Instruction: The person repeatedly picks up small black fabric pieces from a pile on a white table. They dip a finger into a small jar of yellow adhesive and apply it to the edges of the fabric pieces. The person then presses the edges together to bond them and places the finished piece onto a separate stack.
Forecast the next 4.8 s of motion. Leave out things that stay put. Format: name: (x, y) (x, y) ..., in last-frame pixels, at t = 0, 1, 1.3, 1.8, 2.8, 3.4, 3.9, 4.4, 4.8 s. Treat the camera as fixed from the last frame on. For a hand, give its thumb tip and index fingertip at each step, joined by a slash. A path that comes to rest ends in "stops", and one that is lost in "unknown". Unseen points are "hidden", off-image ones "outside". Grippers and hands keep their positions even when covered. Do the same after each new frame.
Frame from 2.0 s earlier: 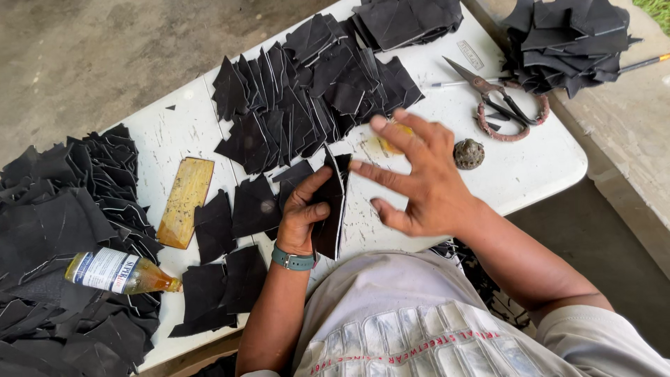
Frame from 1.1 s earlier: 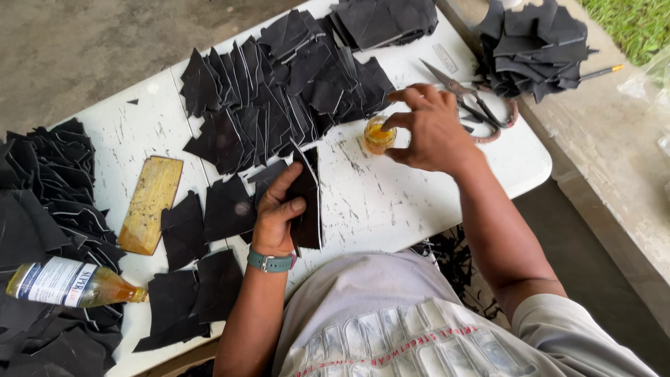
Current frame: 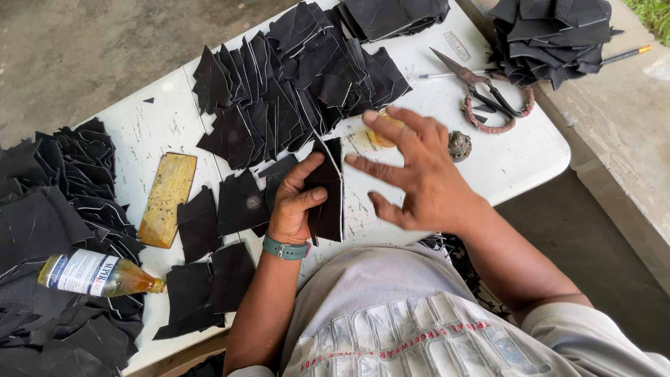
small bunch of black fabric pieces: (328, 191) (321, 185) (331, 186) (326, 181) (311, 175) (309, 177) (311, 176) (310, 176) (315, 175)
left hand: (324, 194)/(321, 157) (317, 186)/(313, 155) (326, 182)/(320, 152) (321, 180)/(314, 150) (310, 178)/(290, 140) (306, 188)/(292, 146) (310, 185)/(297, 144) stops
right hand: (377, 197)/(351, 164) (398, 153)/(396, 129) (388, 221)/(359, 181) (375, 227)/(346, 204) (340, 204)/(335, 177) (401, 143)/(394, 131) (400, 148)/(388, 128) (396, 175)/(384, 152) (380, 222)/(350, 199)

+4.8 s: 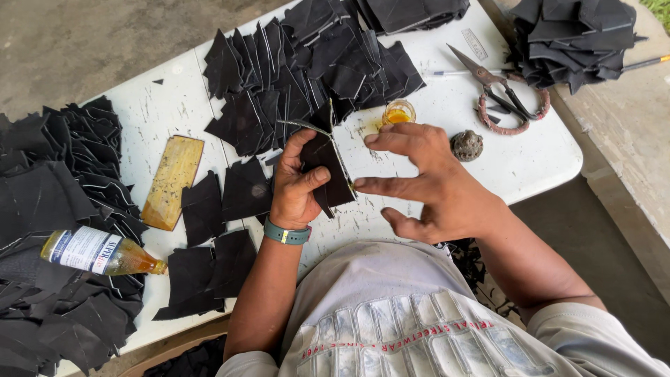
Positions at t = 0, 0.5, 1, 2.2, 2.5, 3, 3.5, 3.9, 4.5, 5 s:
small bunch of black fabric pieces: (328, 165) (329, 176) (327, 173) (321, 176) (322, 180) (331, 202) (290, 179) (308, 178) (347, 160) (350, 150)
left hand: (327, 174)/(315, 134) (328, 183)/(321, 143) (327, 181)/(319, 141) (323, 181)/(313, 133) (324, 190)/(319, 137) (333, 212)/(337, 160) (283, 181)/(277, 138) (307, 180)/(295, 144) (350, 167)/(327, 131) (363, 86)/(351, 52)
right hand: (392, 214)/(365, 189) (380, 202)/(352, 174) (385, 207)/(347, 190) (385, 248)/(358, 242) (371, 221)/(340, 211) (385, 198)/(346, 187) (407, 146)/(385, 111) (405, 185)/(403, 136) (411, 179)/(417, 135) (414, 178)/(418, 133)

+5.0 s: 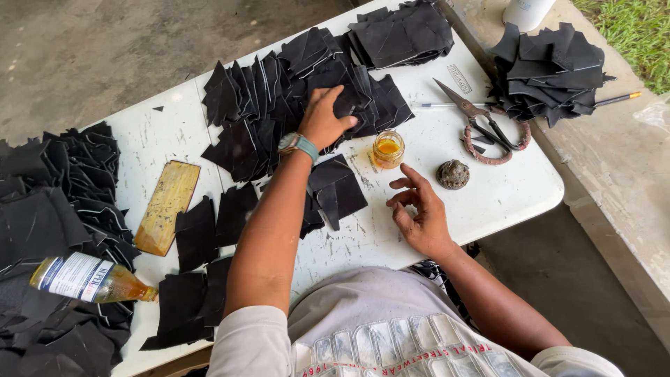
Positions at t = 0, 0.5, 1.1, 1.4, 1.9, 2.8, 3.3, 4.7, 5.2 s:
small bunch of black fabric pieces: (337, 86) (334, 79) (307, 64) (322, 128) (387, 174) (406, 231) (345, 188) (348, 195) (346, 193)
small glass jar of yellow adhesive: (386, 151) (386, 151) (412, 186) (433, 168) (442, 164) stops
left hand: (351, 118)/(340, 85) (342, 118)/(339, 85) (295, 85)/(292, 69) (309, 145)/(306, 129) (383, 225)/(380, 178) (389, 230)/(394, 229) (348, 184)/(356, 174) (347, 189)/(357, 195) (348, 189)/(357, 187)
right hand: (400, 209)/(403, 165) (393, 203)/(401, 162) (402, 206)/(431, 146) (427, 195)/(465, 125) (412, 185)/(458, 125) (429, 194)/(435, 174) (425, 200)/(429, 177) (399, 210)/(385, 175) (392, 212)/(369, 183)

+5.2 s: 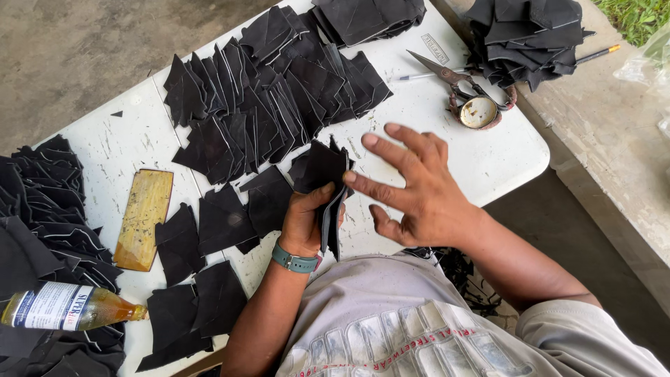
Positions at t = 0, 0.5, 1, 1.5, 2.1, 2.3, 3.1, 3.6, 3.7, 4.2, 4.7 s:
small bunch of black fabric pieces: (328, 188) (327, 190) (311, 181) (305, 175) (323, 178) (336, 179) (324, 174) (323, 171) (314, 171) (315, 170) (317, 175)
left hand: (329, 184)/(338, 181) (327, 186)/(333, 175) (313, 172)/(306, 156) (318, 183)/(322, 166) (331, 186)/(335, 183) (341, 192)/(351, 171) (332, 184)/(342, 164) (329, 185)/(339, 165) (321, 181)/(329, 163) (322, 181)/(327, 164) (330, 186)/(336, 162)
right hand: (376, 204)/(347, 179) (377, 196)/(354, 168) (350, 203)/(363, 138) (411, 179)/(413, 144) (434, 192)/(428, 165) (409, 215)/(387, 179) (379, 217)/(356, 190) (376, 207)/(357, 184) (393, 206)/(380, 187) (425, 175)/(419, 152) (431, 193)/(424, 166)

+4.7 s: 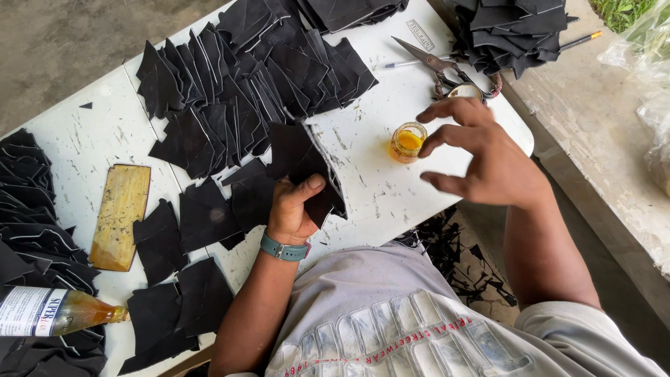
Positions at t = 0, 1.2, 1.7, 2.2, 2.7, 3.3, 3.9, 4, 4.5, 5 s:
small bunch of black fabric pieces: (306, 165) (305, 159) (298, 150) (303, 152) (303, 159) (298, 158) (300, 162) (301, 162) (307, 162) (305, 157)
left hand: (319, 177)/(325, 151) (315, 173)/(319, 149) (315, 165)/(309, 146) (320, 174)/(321, 148) (317, 173)/(317, 154) (311, 176)/(309, 157) (314, 181)/(310, 162) (315, 181)/(312, 162) (319, 179)/(319, 158) (321, 174)/(326, 153)
right hand: (423, 181)/(416, 154) (376, 221)/(364, 194) (359, 182)/(372, 128) (354, 196)/(338, 146) (368, 218)/(352, 174) (374, 224)/(373, 199) (420, 164)/(414, 138) (417, 165)/(411, 139) (430, 182)/(419, 156) (387, 212)/(351, 200)

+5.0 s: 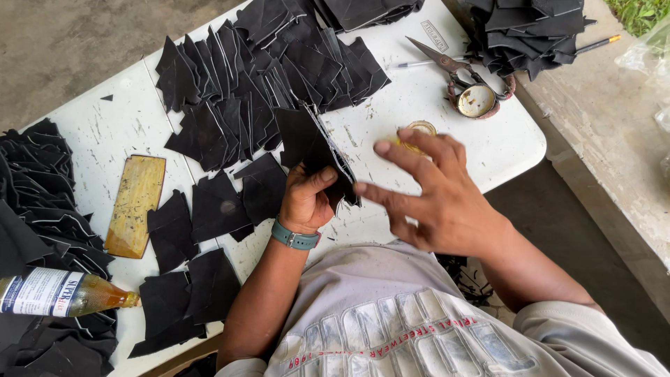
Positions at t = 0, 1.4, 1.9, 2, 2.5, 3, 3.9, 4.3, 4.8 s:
small bunch of black fabric pieces: (316, 153) (318, 156) (331, 164) (333, 169) (332, 171) (323, 163) (302, 155) (372, 119) (421, 93)
small glass jar of yellow adhesive: (417, 137) (417, 137) (417, 137) (417, 137) (417, 137) (417, 137) (417, 137) (458, 128) (472, 143)
left hand: (331, 170)/(336, 150) (329, 179)/(338, 156) (333, 187)/(344, 168) (331, 191)/(347, 171) (330, 198)/(343, 179) (326, 182)/(336, 168) (299, 159)/(295, 138) (375, 132)/(371, 113) (427, 102)/(392, 59)
right hand: (394, 208)/(360, 194) (382, 232)/(347, 225) (390, 191)/(354, 175) (394, 173)/(359, 159) (402, 148)/(367, 125) (379, 200)/(341, 187) (413, 163)/(446, 92) (436, 148)/(484, 77) (454, 168)/(497, 99)

